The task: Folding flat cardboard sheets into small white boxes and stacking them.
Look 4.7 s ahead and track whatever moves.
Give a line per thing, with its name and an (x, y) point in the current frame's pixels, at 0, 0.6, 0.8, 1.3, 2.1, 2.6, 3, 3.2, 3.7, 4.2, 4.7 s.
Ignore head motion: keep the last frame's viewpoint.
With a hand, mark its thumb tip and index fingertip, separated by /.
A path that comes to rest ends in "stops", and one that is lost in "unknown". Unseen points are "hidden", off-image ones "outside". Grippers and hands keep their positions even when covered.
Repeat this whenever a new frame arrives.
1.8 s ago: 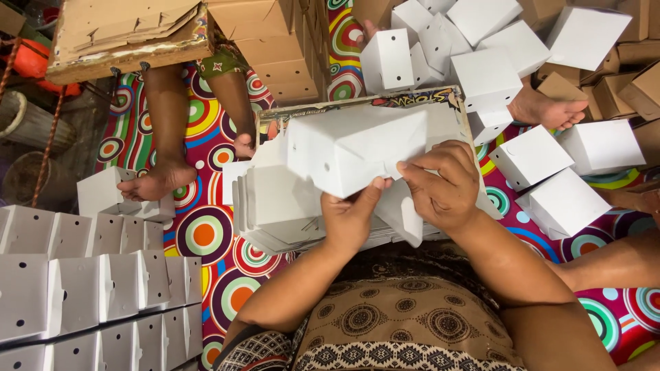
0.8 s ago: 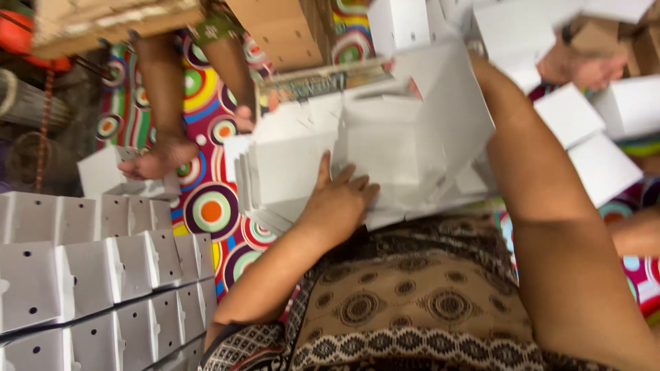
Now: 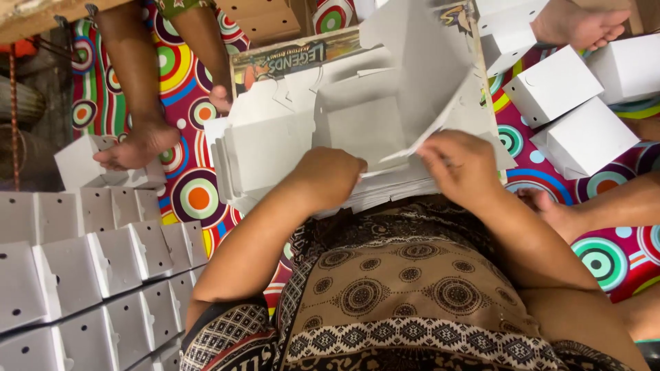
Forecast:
white cardboard box: (392, 108) (377, 100) (363, 96) (345, 90) (325, 138) (306, 148) (303, 146) (343, 135) (345, 130) (347, 120) (348, 120)
left hand: (354, 179)/(355, 179) (374, 156)/(376, 161) (378, 140)/(380, 146) (341, 111)/(340, 116) (344, 117)/(335, 127) (336, 142)/(327, 140) (362, 163)/(352, 131) (386, 200)/(379, 145) (282, 151)/(252, 112) (303, 141)/(312, 131) (303, 139)/(305, 128)
right hand: (417, 148)/(417, 148) (404, 150)/(404, 159) (401, 138)/(381, 133) (372, 155)/(379, 138) (388, 144)/(379, 138) (347, 143)/(341, 139) (343, 144)/(342, 131) (383, 135)/(397, 132) (408, 133)/(419, 98) (389, 121)/(386, 110) (385, 104)/(386, 105)

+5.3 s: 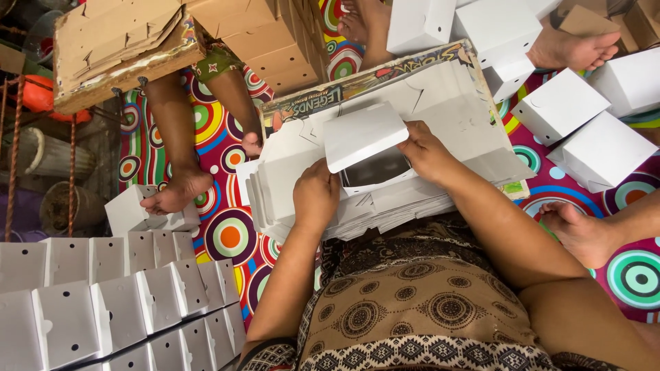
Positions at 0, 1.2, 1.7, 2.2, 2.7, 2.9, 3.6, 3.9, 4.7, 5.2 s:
white cardboard box: (368, 149) (370, 150) (394, 140) hidden hidden hidden hidden hidden hidden hidden
white cardboard box: (433, 111) (433, 111) (433, 111) (433, 111) (386, 152) (384, 151) (370, 149) (366, 147) (344, 148) (369, 96)
left hand: (332, 173)/(333, 161) (351, 184)/(337, 159) (368, 198)/(356, 159) (389, 216)/(391, 200) (388, 213)/(389, 200) (386, 212)/(386, 197) (361, 181)/(366, 184) (359, 179)/(365, 181) (405, 182)/(408, 175) (342, 105)/(341, 102)
right hand: (395, 136)/(393, 130) (397, 200)/(383, 153) (423, 126)/(429, 104) (480, 119)/(467, 113) (488, 179)/(478, 169) (486, 173)/(477, 168) (459, 161)/(459, 153) (464, 147)/(470, 143) (423, 171)/(410, 173) (411, 198)/(424, 172)

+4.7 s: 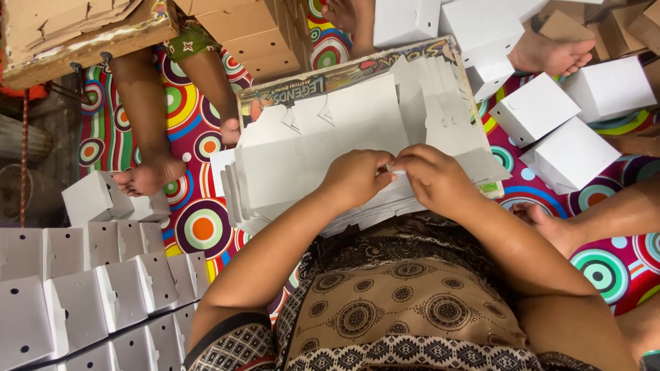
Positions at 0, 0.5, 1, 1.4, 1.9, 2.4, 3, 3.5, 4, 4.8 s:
white cardboard box: (330, 139) (362, 84) (331, 118) (320, 133) (328, 124) (395, 152) (382, 141) (391, 124) (374, 122) (388, 99)
left hand: (389, 177)/(392, 170) (330, 93)/(329, 89) (323, 149)/(308, 150) (347, 171)/(331, 165) (367, 158)/(351, 134) (363, 225)/(360, 202) (352, 195)/(361, 202) (357, 192)/(363, 197) (355, 183)/(353, 182) (349, 175)/(363, 157)
right hand: (409, 166)/(395, 168) (397, 194)/(411, 168) (378, 177)/(372, 173) (371, 167)/(366, 160) (378, 117)/(364, 116) (379, 103)/(375, 98) (440, 218)/(428, 214) (406, 170)/(406, 173) (392, 187)/(393, 177) (419, 137)/(413, 134)

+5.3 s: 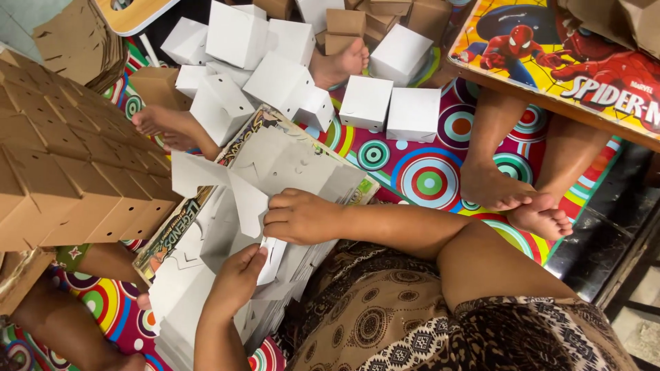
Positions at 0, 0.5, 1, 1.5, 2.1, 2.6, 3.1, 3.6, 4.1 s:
white cardboard box: (232, 216) (230, 219) (172, 241) (202, 252) (220, 253) (235, 206) (247, 222) stops
left hand: (264, 250)/(250, 268) (264, 242)/(265, 254) (172, 250)/(172, 249) (202, 257)/(189, 267) (264, 236)/(230, 217) (218, 249)/(190, 252) (207, 252)/(205, 240) (214, 260)/(210, 244) (226, 254)/(225, 240)
right hand: (267, 233)/(269, 232) (273, 227)/(260, 235) (268, 273)/(259, 242) (251, 245)/(248, 249) (264, 217)/(265, 221) (283, 186)/(289, 171) (274, 187)/(270, 185) (283, 194)/(285, 196) (278, 200)/(282, 202)

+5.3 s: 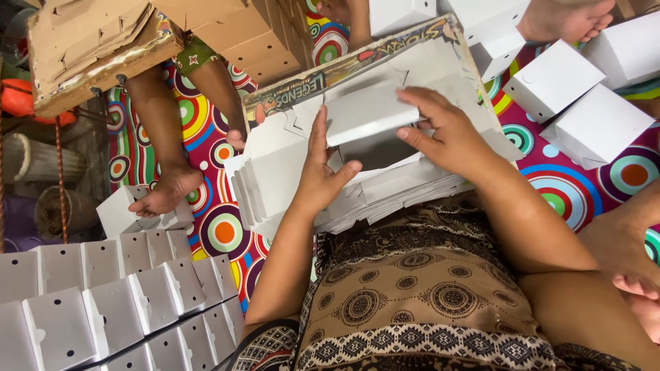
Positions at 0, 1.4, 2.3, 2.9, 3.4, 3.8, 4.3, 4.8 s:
white cardboard box: (289, 149) (289, 149) (349, 131) (329, 132) (328, 91) (281, 109) (280, 132) (343, 147)
left hand: (358, 159)/(321, 109) (388, 200)/(390, 183) (356, 161)/(360, 165) (370, 159)/(375, 158) (333, 109)/(333, 106) (303, 128)/(297, 132) (360, 142)/(340, 125) (374, 179)/(362, 137)
right hand: (402, 132)/(402, 90) (454, 108)/(446, 99) (470, 136)/(465, 133) (409, 143)/(411, 151) (394, 162)/(393, 149) (380, 160)/(375, 160) (371, 130)/(364, 137) (384, 56)/(384, 62)

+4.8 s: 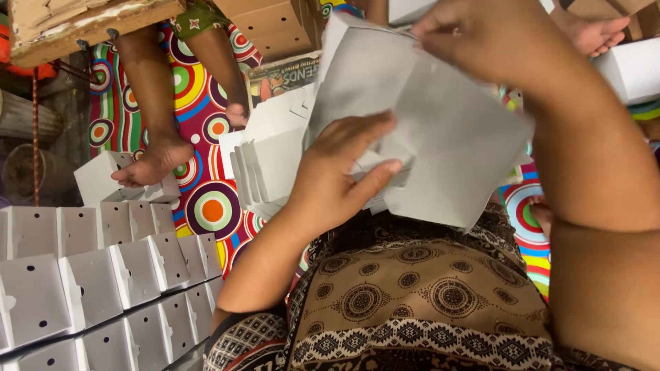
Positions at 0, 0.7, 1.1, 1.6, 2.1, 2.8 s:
white cardboard box: (412, 124) (402, 110) (392, 104) (407, 88) (371, 108) (346, 97)
left hand: (395, 168)/(388, 123) (353, 174)/(366, 173) (375, 168)/(397, 164) (383, 144)/(381, 152) (393, 150)/(391, 148) (334, 104)/(324, 106)
right hand: (416, 41)/(413, 47) (479, 84)/(484, 88) (421, 150)/(419, 150) (431, 126)/(433, 127) (414, 140)/(412, 148) (389, 139)/(391, 123)

